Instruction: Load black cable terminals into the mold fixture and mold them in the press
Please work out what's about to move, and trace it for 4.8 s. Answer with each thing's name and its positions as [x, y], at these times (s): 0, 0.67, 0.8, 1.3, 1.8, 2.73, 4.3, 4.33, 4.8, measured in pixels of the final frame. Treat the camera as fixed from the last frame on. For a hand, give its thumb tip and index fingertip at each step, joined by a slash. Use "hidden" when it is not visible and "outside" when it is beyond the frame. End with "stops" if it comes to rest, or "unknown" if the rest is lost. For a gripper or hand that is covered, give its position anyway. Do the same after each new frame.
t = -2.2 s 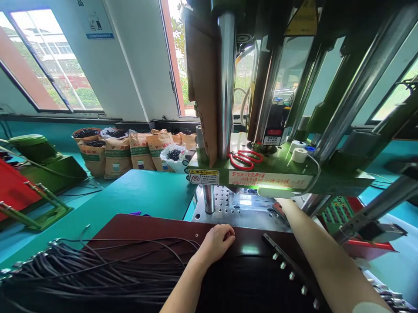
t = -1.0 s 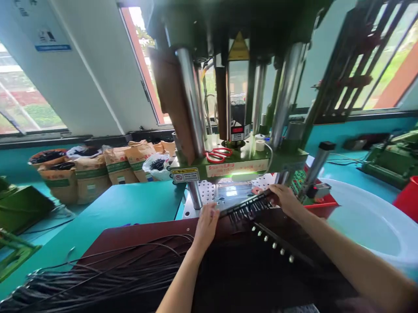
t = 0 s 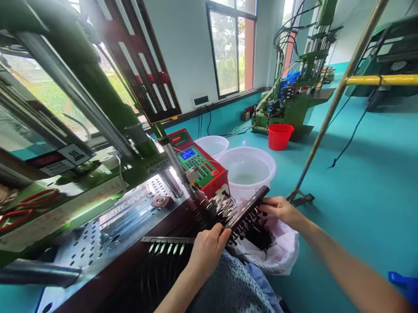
metal fixture bar with black molded parts: [246, 210] [253, 221] [249, 222] [260, 224] [243, 237] [247, 238] [246, 236] [247, 235] [243, 237]
left hand: [226, 227]/[223, 241] [232, 243]/[227, 253] [233, 242]/[226, 250] [248, 243]/[246, 254] [240, 242]/[244, 259] [242, 254]/[241, 266] [241, 252]/[240, 268] [241, 253]/[241, 268] [238, 250]/[240, 266]
right hand: [260, 207]/[253, 205] [266, 217]/[263, 218] [271, 221]/[268, 224] [275, 216]/[277, 222] [284, 233]/[285, 238] [268, 239]/[269, 238] [249, 247]/[247, 252] [250, 249]/[248, 253] [256, 237]/[255, 232]

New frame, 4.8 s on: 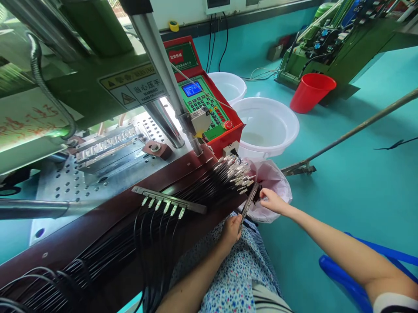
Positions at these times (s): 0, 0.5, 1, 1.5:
right hand: [261, 203]/[261, 199] [248, 214]/[248, 215] [259, 213]/[258, 212] [245, 218]/[247, 220]

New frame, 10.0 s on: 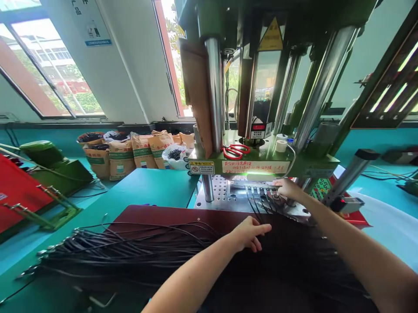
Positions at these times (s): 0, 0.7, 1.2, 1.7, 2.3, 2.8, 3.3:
left hand: [274, 230]/[264, 229] [250, 194]/[251, 198] [238, 189]/[235, 184] [241, 185]/[239, 184] [242, 185]/[242, 184] [245, 187]/[246, 186] [246, 186]/[247, 188]

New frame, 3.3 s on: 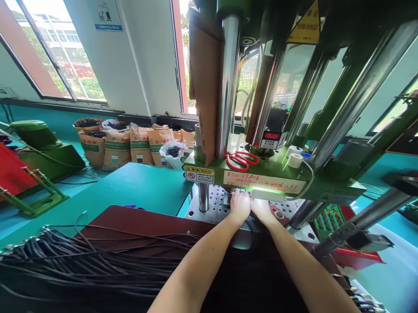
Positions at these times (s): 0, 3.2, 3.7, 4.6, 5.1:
left hand: [246, 198]/[247, 200] outside/[152, 308] unknown

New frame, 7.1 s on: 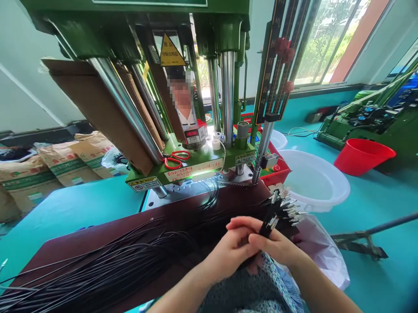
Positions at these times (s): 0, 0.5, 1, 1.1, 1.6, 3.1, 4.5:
small bunch of black cables with metal terminals: [266, 226] [262, 214] [258, 213] [258, 214] [256, 217] [292, 234] [256, 256]
left hand: [260, 246]/[258, 249] [263, 226]/[260, 230] [252, 223]/[252, 232] [252, 226]/[251, 237] [254, 228]/[258, 237] [249, 212]/[248, 211] [259, 239]/[266, 256]
right hand: [249, 233]/[235, 221] [265, 213]/[262, 209] [275, 207]/[268, 202] [271, 208]/[266, 201] [258, 214]/[251, 212] [296, 223]/[286, 228] [237, 228]/[225, 227]

